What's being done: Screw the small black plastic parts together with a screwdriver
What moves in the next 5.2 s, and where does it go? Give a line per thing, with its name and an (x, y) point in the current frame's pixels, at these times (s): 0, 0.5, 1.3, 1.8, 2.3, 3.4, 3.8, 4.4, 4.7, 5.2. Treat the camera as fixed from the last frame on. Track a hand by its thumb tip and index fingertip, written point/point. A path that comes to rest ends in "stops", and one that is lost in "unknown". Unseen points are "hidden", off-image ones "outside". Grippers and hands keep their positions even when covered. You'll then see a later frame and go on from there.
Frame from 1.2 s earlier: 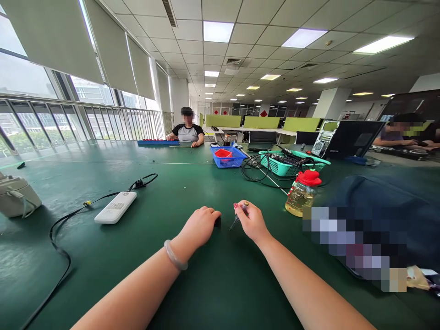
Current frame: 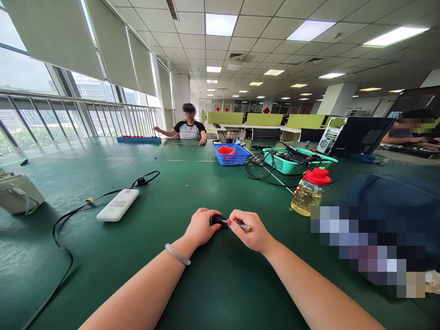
small screwdriver with clear purple handle: (235, 223) (239, 218) (233, 233) (232, 234) (233, 232) (242, 217) (241, 218) (239, 221) (239, 221) (237, 224)
right hand: (229, 220)/(234, 229) (236, 210)/(240, 223) (223, 229)/(231, 240) (222, 228)/(230, 240) (223, 227)/(233, 239) (236, 208)/(238, 222) (236, 209)/(240, 224) (233, 213)/(241, 227) (234, 214)/(243, 227) (230, 218)/(234, 229)

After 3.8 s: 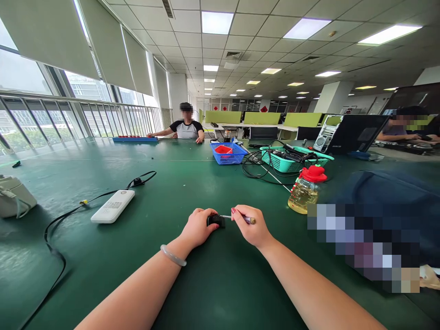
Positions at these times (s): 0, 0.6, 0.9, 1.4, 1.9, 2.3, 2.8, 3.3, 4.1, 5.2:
small screwdriver with clear purple handle: (238, 218) (236, 221) (236, 221) (234, 224) (234, 221) (237, 217) (234, 225) (230, 238) (231, 233) (232, 230)
right hand: (233, 209)/(237, 224) (230, 214)/(238, 228) (230, 214)/(239, 227) (227, 218)/(231, 230) (229, 214)/(235, 227) (232, 206)/(235, 221) (226, 220)/(234, 233) (219, 232)/(226, 240) (221, 227)/(231, 238) (223, 226)/(231, 237)

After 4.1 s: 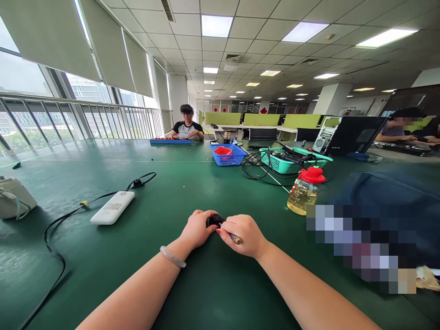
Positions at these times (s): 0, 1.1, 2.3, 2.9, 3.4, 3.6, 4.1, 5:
small screwdriver with clear purple handle: (230, 234) (231, 231) (234, 219) (239, 210) (236, 214) (241, 214) (230, 223) (264, 203)
left hand: (214, 226)/(218, 216) (214, 227)/(218, 216) (215, 226)/(217, 215) (215, 229)/(218, 217) (216, 229)/(220, 217) (216, 229)/(219, 217) (218, 230)/(219, 217) (207, 216)/(213, 208)
right hand: (220, 228)/(230, 239) (221, 227)/(230, 238) (225, 216)/(226, 226) (234, 203)/(232, 212) (231, 204)/(231, 218) (234, 203)/(233, 220) (222, 218)/(225, 231) (262, 188)/(258, 206)

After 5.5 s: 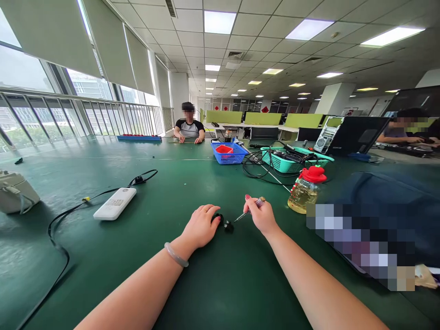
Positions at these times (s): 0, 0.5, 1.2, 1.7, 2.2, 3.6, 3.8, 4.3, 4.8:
black plastic housing: (218, 218) (221, 229) (139, 229) (104, 220) (105, 223) (110, 228) (110, 228) (112, 226) (115, 224)
left hand: (218, 218)/(221, 209) (229, 239)/(231, 230) (146, 231)/(147, 227) (112, 217)/(110, 212) (105, 213)/(102, 211) (89, 236)/(84, 227) (83, 232)/(84, 218) unknown

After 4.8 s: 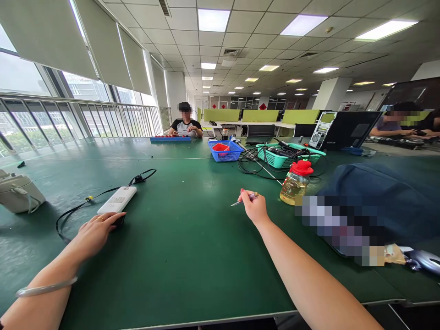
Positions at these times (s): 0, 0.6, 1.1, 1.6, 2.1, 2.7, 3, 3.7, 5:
small screwdriver with clear purple handle: (244, 200) (236, 201) (223, 199) (228, 209) (224, 220) (221, 233) (223, 227) (222, 227) (232, 204)
black plastic housing: (118, 221) (178, 223) (212, 209) stops
left hand: (112, 227)/(124, 214) (175, 225)/(184, 212) (209, 214)/(215, 199) (211, 214)/(214, 204) stops
right hand: (241, 189)/(240, 203) (232, 194)/(231, 204) (221, 203)/(216, 199) (225, 205)/(223, 212) (218, 216)/(219, 223) (213, 233)/(218, 233) (214, 223)/(218, 229) (214, 222)/(218, 228) (227, 197)/(231, 207)

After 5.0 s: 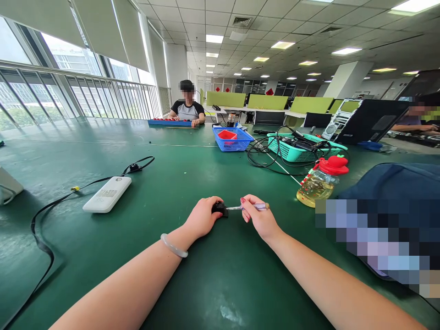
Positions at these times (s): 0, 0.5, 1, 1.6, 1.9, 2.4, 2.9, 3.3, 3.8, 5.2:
small screwdriver with clear purple handle: (247, 207) (246, 201) (246, 200) (245, 201) (246, 201) (246, 199) (253, 203) (249, 201) (242, 206) (235, 218)
left hand: (219, 213)/(224, 204) (219, 214)/(224, 204) (221, 215)/(226, 205) (226, 221)/(229, 207) (226, 220)/(229, 210) (227, 220)/(229, 210) (224, 218)/(228, 206) (222, 218)/(227, 205) (223, 219)/(228, 207) (226, 219)/(226, 202)
right hand: (241, 198)/(245, 210) (246, 194)/(248, 197) (244, 196)/(245, 198) (244, 195)/(244, 199) (243, 194)/(244, 197) (245, 194)/(250, 191) (251, 192)/(253, 189) (246, 198)/(250, 197) (241, 205)/(239, 191) (236, 218)/(224, 212)

